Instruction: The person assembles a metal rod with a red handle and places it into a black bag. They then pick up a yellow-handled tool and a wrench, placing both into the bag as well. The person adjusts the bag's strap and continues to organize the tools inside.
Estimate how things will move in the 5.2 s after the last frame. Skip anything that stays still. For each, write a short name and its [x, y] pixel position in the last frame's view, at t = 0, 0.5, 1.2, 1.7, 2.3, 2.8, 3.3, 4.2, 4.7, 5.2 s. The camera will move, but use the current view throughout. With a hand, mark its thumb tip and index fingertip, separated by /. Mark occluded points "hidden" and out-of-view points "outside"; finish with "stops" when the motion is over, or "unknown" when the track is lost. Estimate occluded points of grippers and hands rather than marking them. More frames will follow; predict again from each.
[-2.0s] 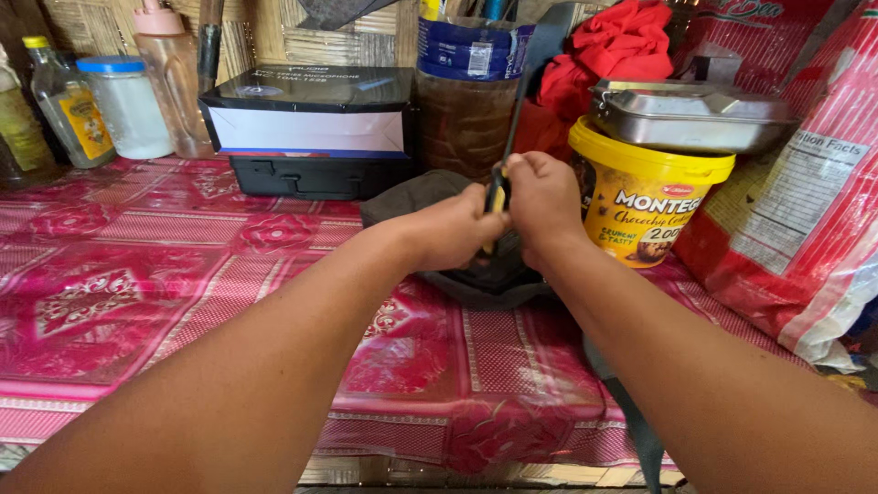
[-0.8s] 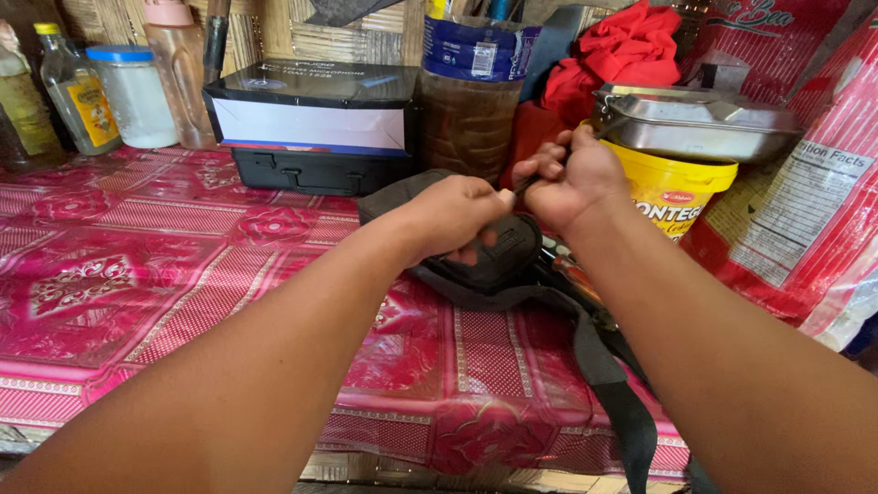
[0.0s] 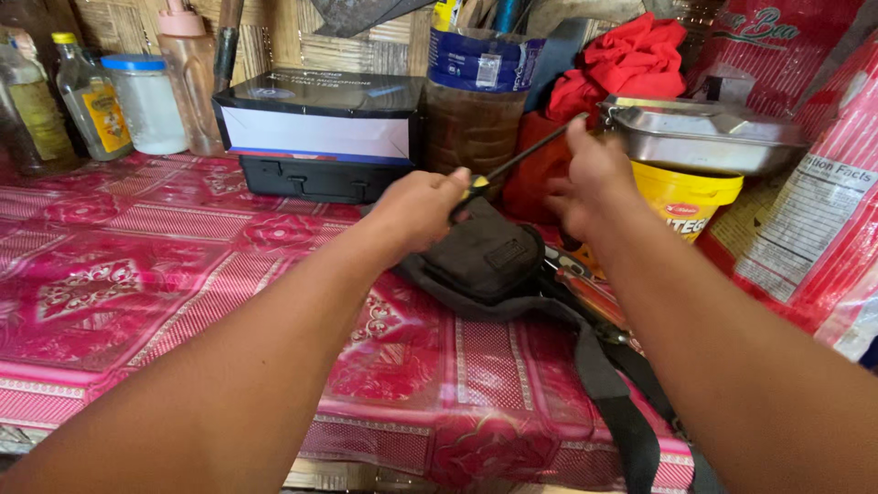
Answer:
black and yellow handled screwdriver: [494, 174] [509, 196] [505, 203] [485, 213] [481, 215] [499, 193] [541, 214] [572, 204] [581, 214] [568, 210]
left hand: [470, 175]/[463, 222] [464, 214]/[470, 226] [467, 211]/[428, 247] [454, 220]/[436, 252] [429, 246]/[435, 249] [448, 202]/[451, 239] [486, 199]/[493, 203] [534, 192]/[540, 191] [537, 194]/[504, 213] [514, 171]/[517, 182]
right hand: [580, 125]/[576, 133] [479, 216]/[488, 202] [477, 224]/[485, 211] [478, 243]/[469, 207] [464, 241]/[462, 216] [463, 224]/[465, 186] [536, 237]/[536, 215] [565, 216]/[565, 217] [543, 221]/[560, 219] [552, 221]/[563, 231]

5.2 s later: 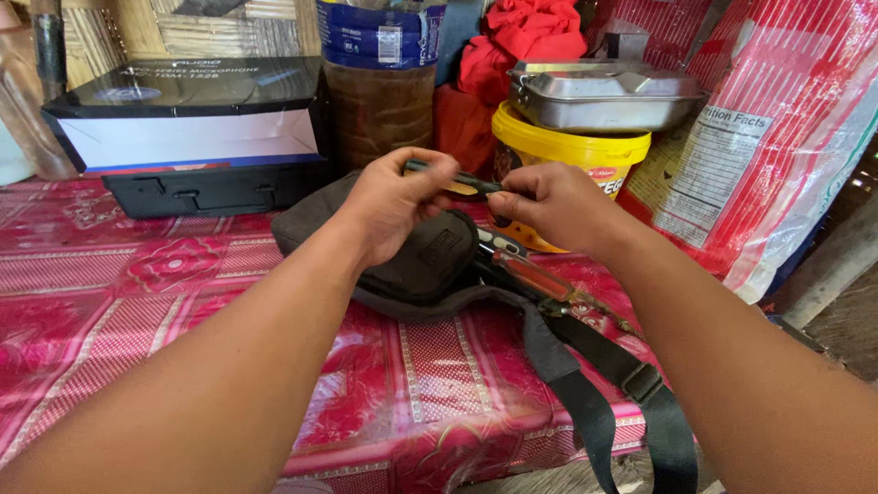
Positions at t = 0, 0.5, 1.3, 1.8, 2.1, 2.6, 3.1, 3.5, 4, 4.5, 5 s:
black and yellow handled screwdriver: [505, 191] [516, 200] [508, 186] [495, 195] [513, 189] [532, 179] [510, 211] [504, 208] [516, 159] [478, 144] [594, 142]
left hand: [441, 154]/[445, 165] [437, 138]/[417, 170] [426, 134]/[419, 161] [431, 132]/[417, 159] [449, 175]/[426, 205] [440, 196]/[459, 200] [463, 225]/[471, 207] [487, 237]/[458, 232] [496, 208]/[477, 185] [459, 185]/[447, 159] [465, 269]/[459, 195]
right hand: [491, 205]/[502, 213] [483, 203]/[505, 204] [480, 200]/[501, 202] [461, 212]/[471, 186] [463, 213]/[478, 187] [496, 215]/[499, 180] [492, 230]/[485, 216] [497, 238]/[521, 220] [564, 105]/[548, 106] [644, 60]/[617, 67] [585, 141]/[569, 120]

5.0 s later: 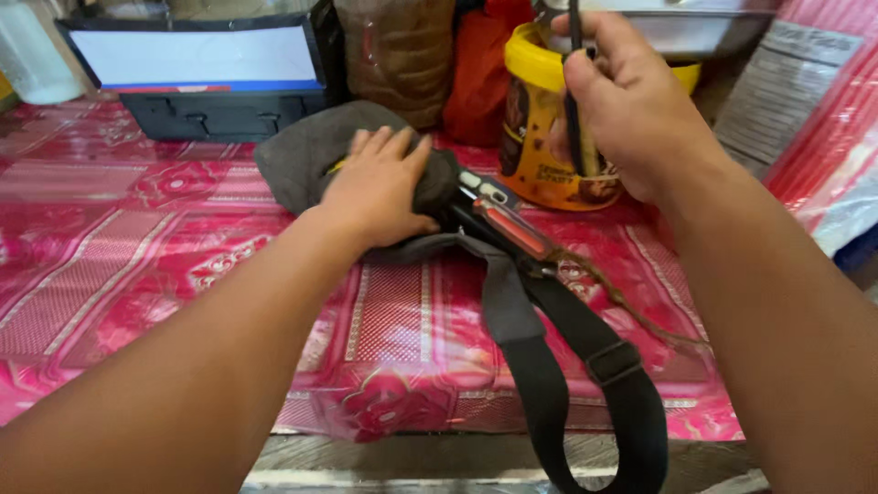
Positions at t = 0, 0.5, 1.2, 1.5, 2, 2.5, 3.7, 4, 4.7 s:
black and yellow handled screwdriver: [576, 69] [541, 179] hidden hidden hidden hidden hidden hidden hidden
dark metal open-end wrench: hidden hidden hidden hidden outside outside outside outside [447, 149]
black sling bag with strap: [368, 184] [369, 183] [359, 187] [349, 179] [351, 187] stops
left hand: [436, 215]/[435, 133] [394, 76]/[380, 88] [408, 126]/[414, 129] [433, 160]/[437, 145] [517, 128]/[500, 78] [858, 453]/outside outside outside [414, 51]/[431, 104]
right hand: [562, 67]/[549, 41] [594, 214]/[557, 161] [426, 174]/[463, 91] [455, 202]/[517, 104] [591, 212]/[655, 145] outside outside [871, 282]/[866, 255] [473, 173]/[486, 205]

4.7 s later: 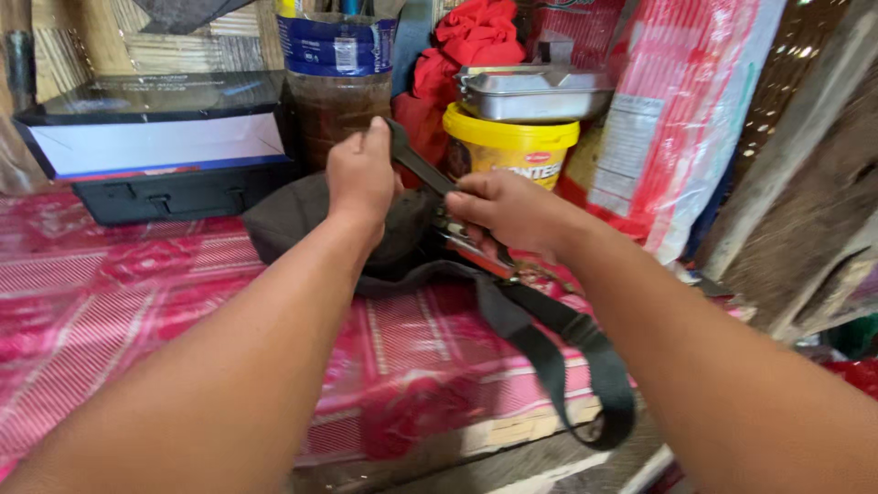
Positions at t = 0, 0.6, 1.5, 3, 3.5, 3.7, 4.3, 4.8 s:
dark metal open-end wrench: [439, 181] [455, 175] [456, 190] [455, 185] [453, 174] stops
left hand: [394, 121]/[406, 157] [436, 237]/[435, 244] [451, 109]/[431, 120] [399, 156]/[391, 140] [362, 134]/[360, 165] [430, 191]/[418, 167] [452, 191]/[434, 187] [448, 187]/[433, 197]
right hand: [451, 200]/[462, 222] [499, 105]/[509, 109] [449, 119]/[443, 118] [459, 188]/[455, 184] [457, 178]/[461, 180] [453, 181]/[457, 178] [460, 119]/[474, 126] [485, 109]/[474, 136]

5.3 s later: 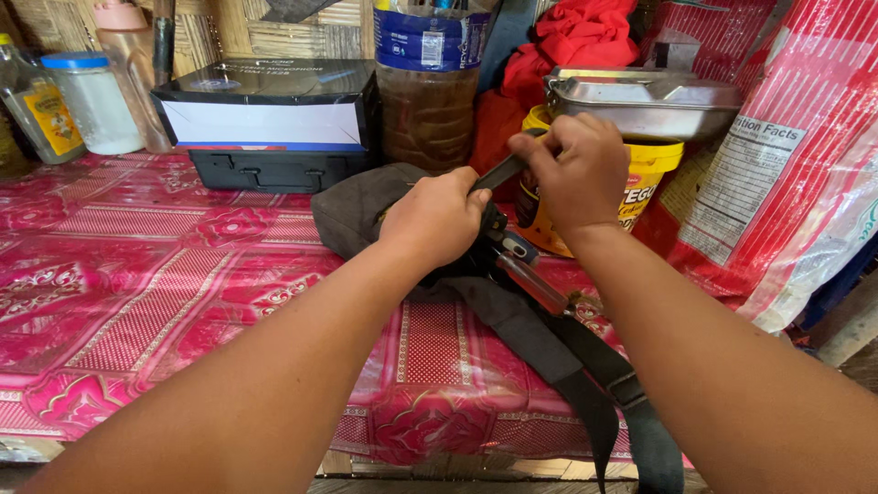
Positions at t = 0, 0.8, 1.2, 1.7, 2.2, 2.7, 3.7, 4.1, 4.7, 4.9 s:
dark metal open-end wrench: [487, 181] [476, 191] [466, 184] [472, 178] [469, 183] [484, 188] [533, 204] [548, 216] [576, 215] [572, 207]
left hand: [487, 191]/[470, 200] [472, 202]/[466, 202] [477, 194]/[459, 195] [475, 184]/[462, 196] [479, 177]/[470, 218] [495, 177]/[490, 221] [541, 180]/[514, 201] [530, 230]/[515, 222] [534, 203]/[510, 193] [493, 153]/[493, 148]
right hand: [522, 134]/[549, 150] [521, 139]/[518, 137] [532, 121]/[510, 127] [519, 132]/[503, 137] [506, 166]/[505, 143] [519, 138]/[517, 118] [552, 200]/[551, 189] [587, 234]/[593, 220] [627, 224]/[623, 229] [625, 221]/[626, 231]

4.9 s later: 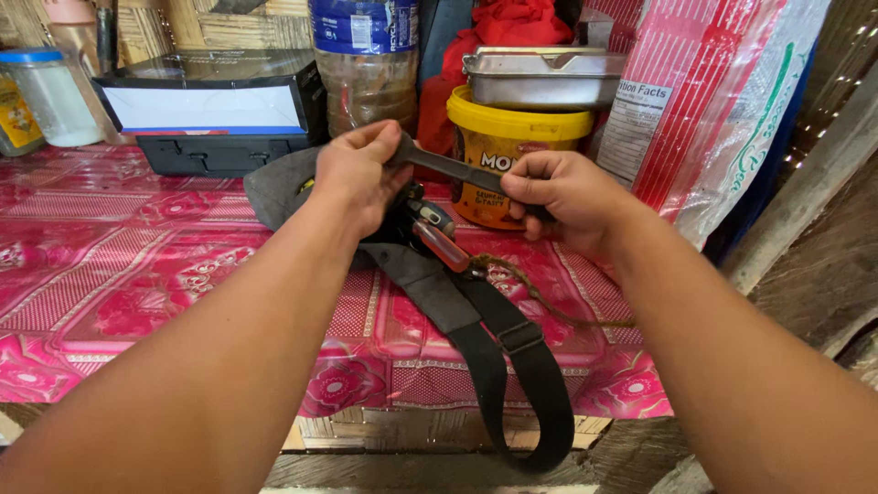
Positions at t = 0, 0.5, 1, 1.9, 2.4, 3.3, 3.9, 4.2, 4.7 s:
dark metal open-end wrench: [466, 172] [477, 173] [475, 173] [474, 166] [484, 168] [455, 145] [397, 151] [362, 139] [337, 126]
left hand: [393, 123]/[400, 120] [422, 153]/[402, 150] [405, 123]/[399, 146] [390, 133]/[393, 165] [443, 134]/[418, 150] [403, 113]/[367, 73] [383, 150]/[371, 160] [349, 122]/[338, 141] [315, 110]/[305, 131]
right hand: [507, 180]/[512, 191] [510, 181]/[516, 188] [514, 178]/[517, 186] [504, 179]/[508, 181] [516, 179]/[520, 186] [487, 151]/[490, 161] [406, 130]/[415, 133] [380, 133]/[397, 125] [371, 97]/[387, 116]

